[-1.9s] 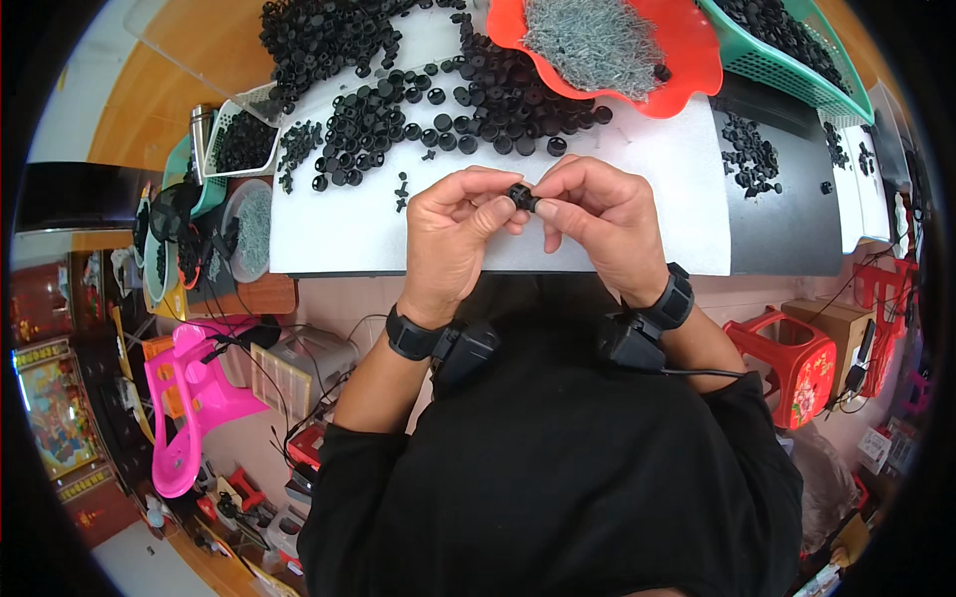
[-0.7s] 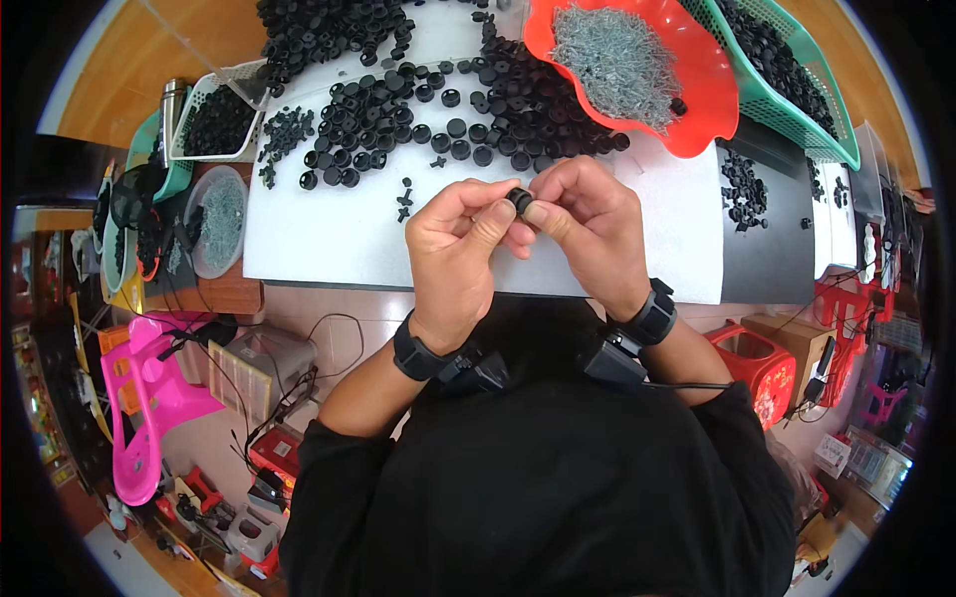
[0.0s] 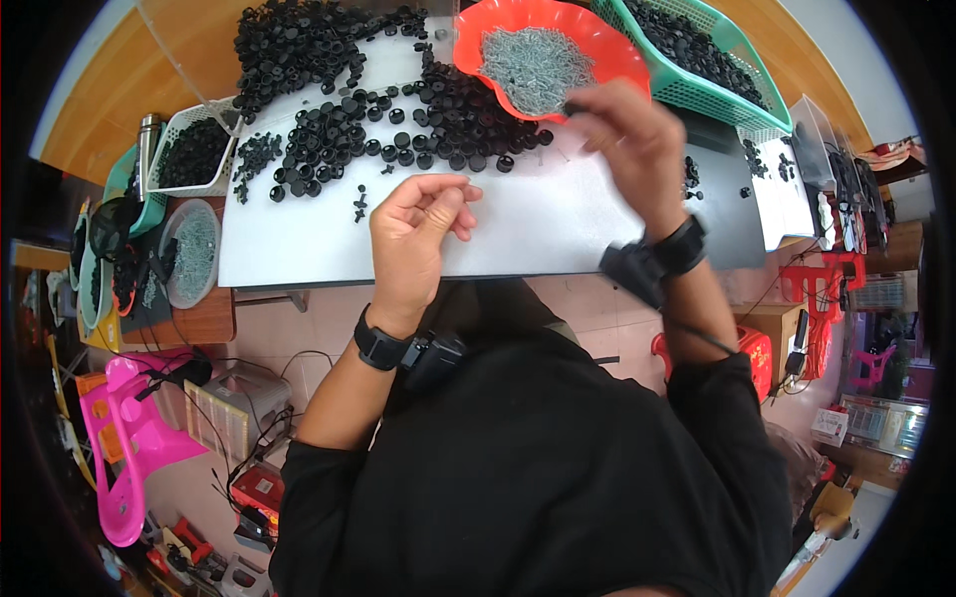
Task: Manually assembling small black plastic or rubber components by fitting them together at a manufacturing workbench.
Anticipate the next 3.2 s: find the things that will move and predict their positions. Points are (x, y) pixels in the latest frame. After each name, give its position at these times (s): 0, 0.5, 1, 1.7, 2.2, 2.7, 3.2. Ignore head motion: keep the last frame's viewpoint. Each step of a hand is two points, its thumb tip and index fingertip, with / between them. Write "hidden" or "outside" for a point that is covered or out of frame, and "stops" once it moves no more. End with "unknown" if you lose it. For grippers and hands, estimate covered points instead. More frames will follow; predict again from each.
left hand: (457, 191)/(468, 181) (435, 186)/(448, 173) (430, 186)/(442, 173) (383, 133)/(382, 123) (413, 128)/(414, 111) (411, 119)/(406, 108) (479, 208)/(479, 189)
right hand: (576, 125)/(574, 101) (625, 124)/(625, 108) (533, 160)/(527, 156) (514, 219)/(516, 209) (517, 216)/(518, 206) (519, 212)/(518, 204) (523, 207)/(516, 203)

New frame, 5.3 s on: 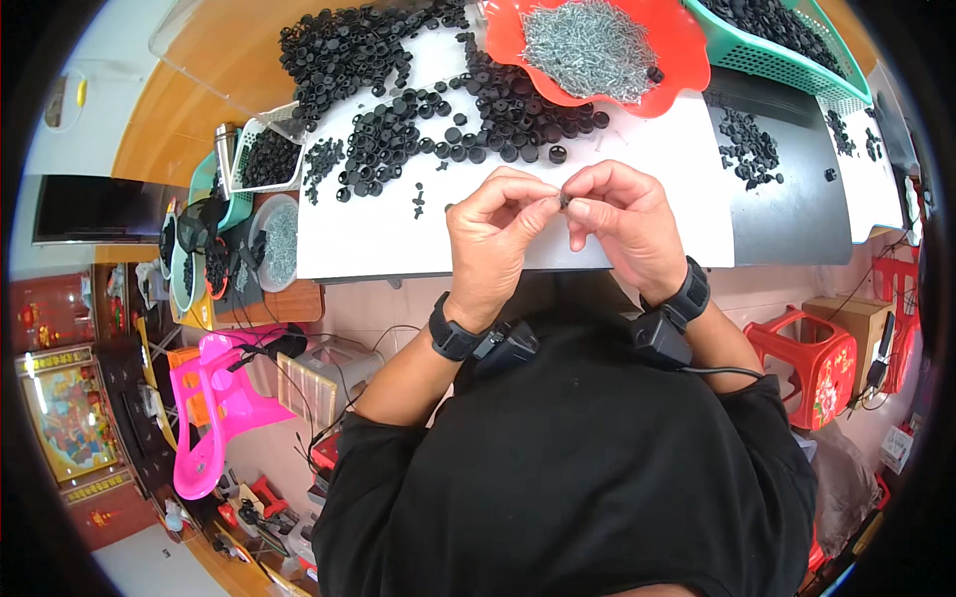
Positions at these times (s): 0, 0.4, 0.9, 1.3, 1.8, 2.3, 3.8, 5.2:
small black plastic insert: (563, 200) (567, 190) (571, 185) (568, 187) (566, 170) (554, 186) (546, 187) (545, 188)
black round plastic cap: hidden hidden (451, 152) (474, 160) (531, 167) (522, 183) (536, 187) (538, 189)
left hand: (554, 205)/(552, 194) (505, 181)/(494, 147) (455, 163)/(448, 147) (479, 172)/(465, 156) (532, 182)/(534, 151) (507, 187)/(519, 161) (526, 195)/(532, 169) (537, 196)/(540, 174)
right hand: (580, 202)/(572, 192) (580, 189)/(574, 186) (588, 191)/(579, 181) (586, 186)/(574, 180) (580, 169)/(569, 165) (564, 183)/(562, 177) (560, 190)/(555, 182) (559, 184)/(557, 185)

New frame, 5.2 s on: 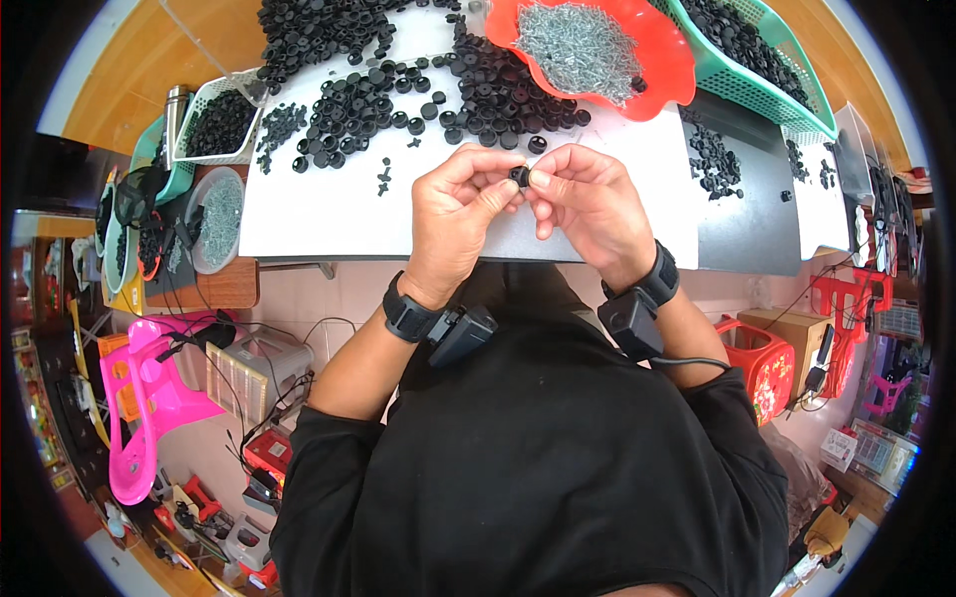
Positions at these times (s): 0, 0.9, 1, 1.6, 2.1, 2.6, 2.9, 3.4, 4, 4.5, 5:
small black plastic insert: (526, 176) (499, 160) (505, 160) hidden hidden hidden hidden hidden hidden hidden hidden
black round plastic cap: (518, 176) (494, 158) (499, 160) hidden hidden hidden hidden hidden hidden hidden hidden
small black plastic insert: hidden hidden hidden hidden hidden hidden hidden (459, 120) (502, 181) (501, 178) (506, 169)
left hand: (516, 183)/(521, 161) (484, 169)/(490, 147) (486, 169)/(493, 146) (482, 165)/(493, 149) (448, 199)/(458, 189) (392, 141)/(397, 134) (433, 101)/(434, 89) (451, 121)/(459, 108) (488, 187)/(494, 170) (485, 184)/(492, 166) (490, 175)/(496, 161)
right hand: (541, 173)/(538, 174) (511, 161)/(516, 164) (519, 161)/(523, 161) (733, 35)/(727, 23) (600, 161)/(590, 153) (587, 172)/(592, 169) (590, 196)/(592, 192) (568, 168)/(564, 162) (516, 165)/(521, 163) (519, 168)/(527, 170) (516, 185)/(515, 160)

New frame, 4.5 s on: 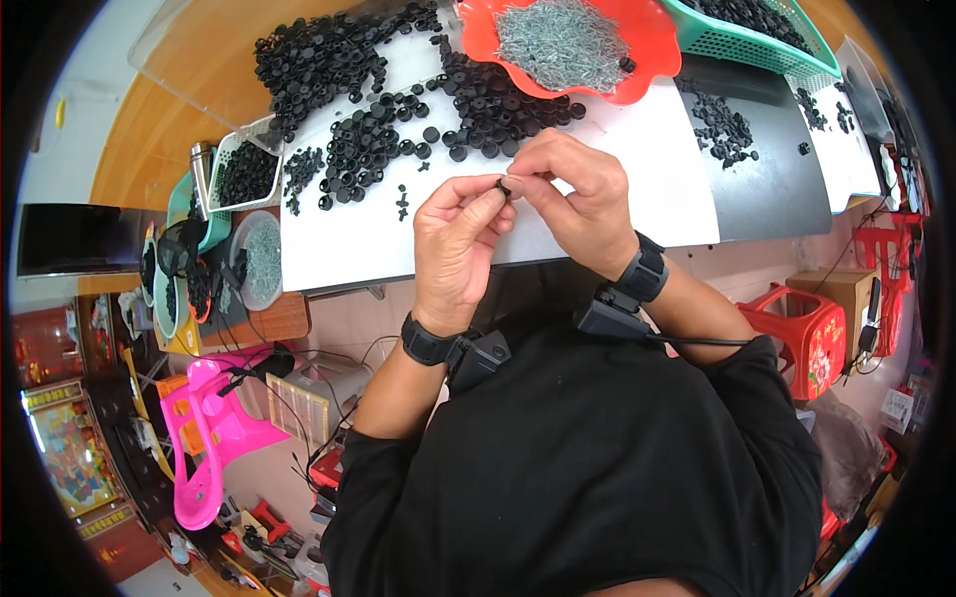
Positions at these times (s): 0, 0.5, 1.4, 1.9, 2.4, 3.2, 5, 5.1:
small black plastic insert: (503, 188) (508, 178) (529, 162) (537, 171) (533, 181) (519, 186) stops
black round plastic cap: hidden hidden (471, 158) (510, 165) (498, 180) (499, 183) (515, 183) (514, 184)
left hand: (491, 195)/(495, 177) (493, 186)/(497, 172) (478, 168)/(462, 154) (504, 176)/(505, 148) (488, 189)/(492, 165) (485, 193)/(491, 166) (507, 193)/(510, 169) (507, 194)/(510, 170)
right hand: (517, 176)/(524, 176) (520, 192)/(515, 168) (536, 175)/(535, 160) (545, 181)/(542, 162) (542, 192)/(541, 176) (528, 193)/(526, 185) (530, 178)/(533, 175) (528, 177)/(532, 174)

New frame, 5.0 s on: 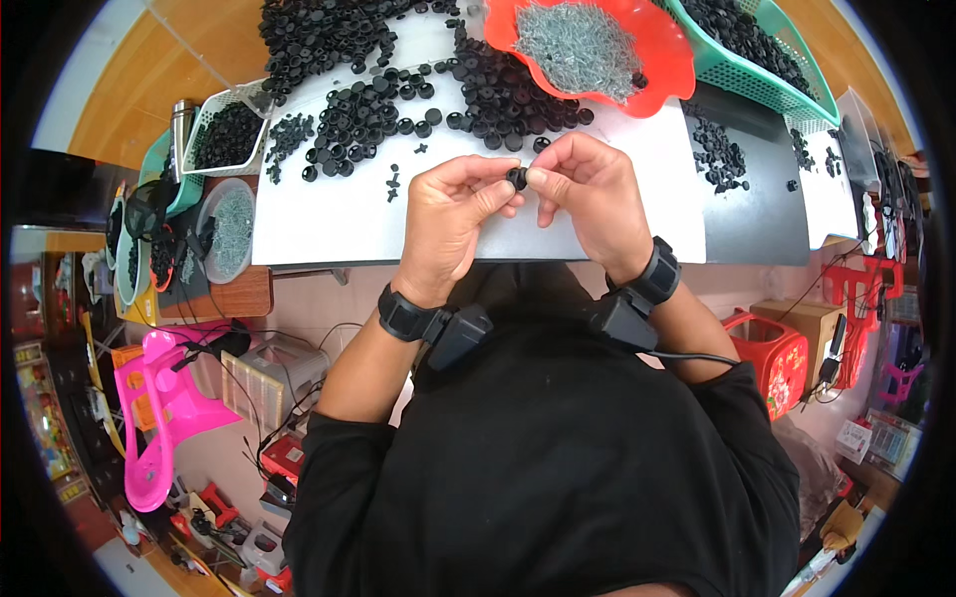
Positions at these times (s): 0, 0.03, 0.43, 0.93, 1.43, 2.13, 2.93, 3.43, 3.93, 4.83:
small black plastic insert: hidden hidden hidden hidden hidden hidden hidden hidden (451, 144) (521, 192)
left hand: (506, 186)/(512, 163) (506, 187)/(511, 164) (495, 177)/(500, 154) (499, 173)/(508, 158) (523, 223)/(530, 213) (459, 238)/(467, 231) (342, 130)/(342, 120) (358, 128)/(357, 107) (459, 158)/(453, 138) (522, 201)/(520, 187)
right hand: (532, 174)/(535, 172) (531, 173)/(535, 171) (515, 174)/(526, 169) (524, 174)/(519, 149) (722, 40)/(716, 22) (576, 145)/(583, 136) (580, 143)/(582, 139) (582, 140)/(585, 137) (587, 170)/(584, 174) (538, 186)/(538, 185)

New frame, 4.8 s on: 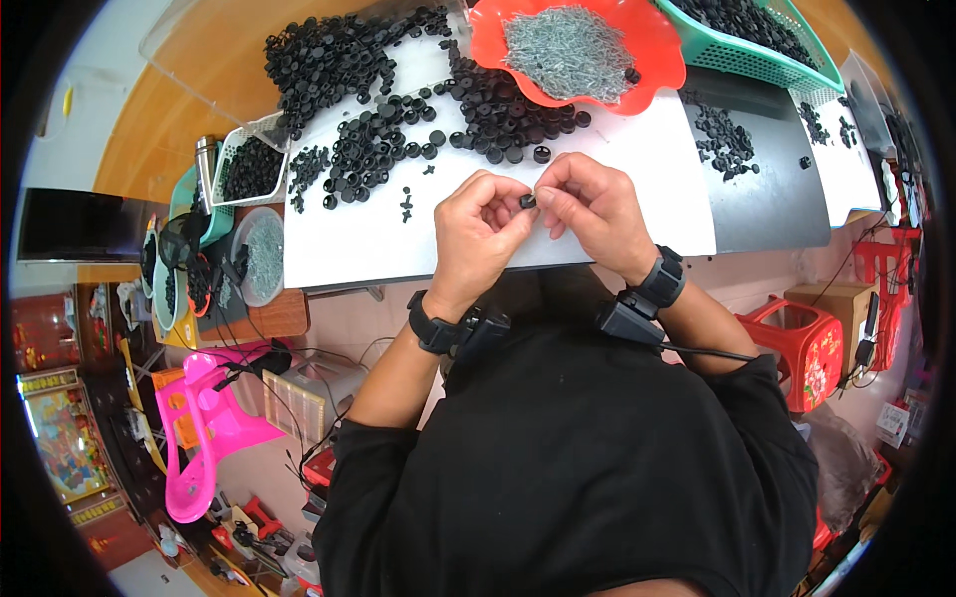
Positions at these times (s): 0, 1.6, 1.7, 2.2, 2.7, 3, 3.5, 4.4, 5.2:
small black plastic insert: (527, 201) (554, 172) (554, 175) (542, 178) (540, 186) (552, 187) (550, 196) (535, 204) (533, 203)
black round plastic cap: hidden hidden hidden (501, 171) (517, 184) (515, 189) (515, 198) (526, 204) (524, 202)
left hand: (530, 210)/(526, 197) (468, 150)/(456, 130) (469, 152)/(455, 137) (499, 182)/(489, 172) (520, 197)/(517, 174) (514, 206)/(515, 179) (505, 213)/(515, 182) (522, 221)/(524, 186) (519, 218)/(524, 188)
right hand: (541, 195)/(542, 194) (564, 177)/(552, 165) (563, 181)/(552, 169) (550, 183)/(540, 168) (546, 195)/(538, 176) (558, 194)/(546, 175) (555, 202)/(553, 185) (547, 209)/(546, 201) (546, 206)/(545, 203)

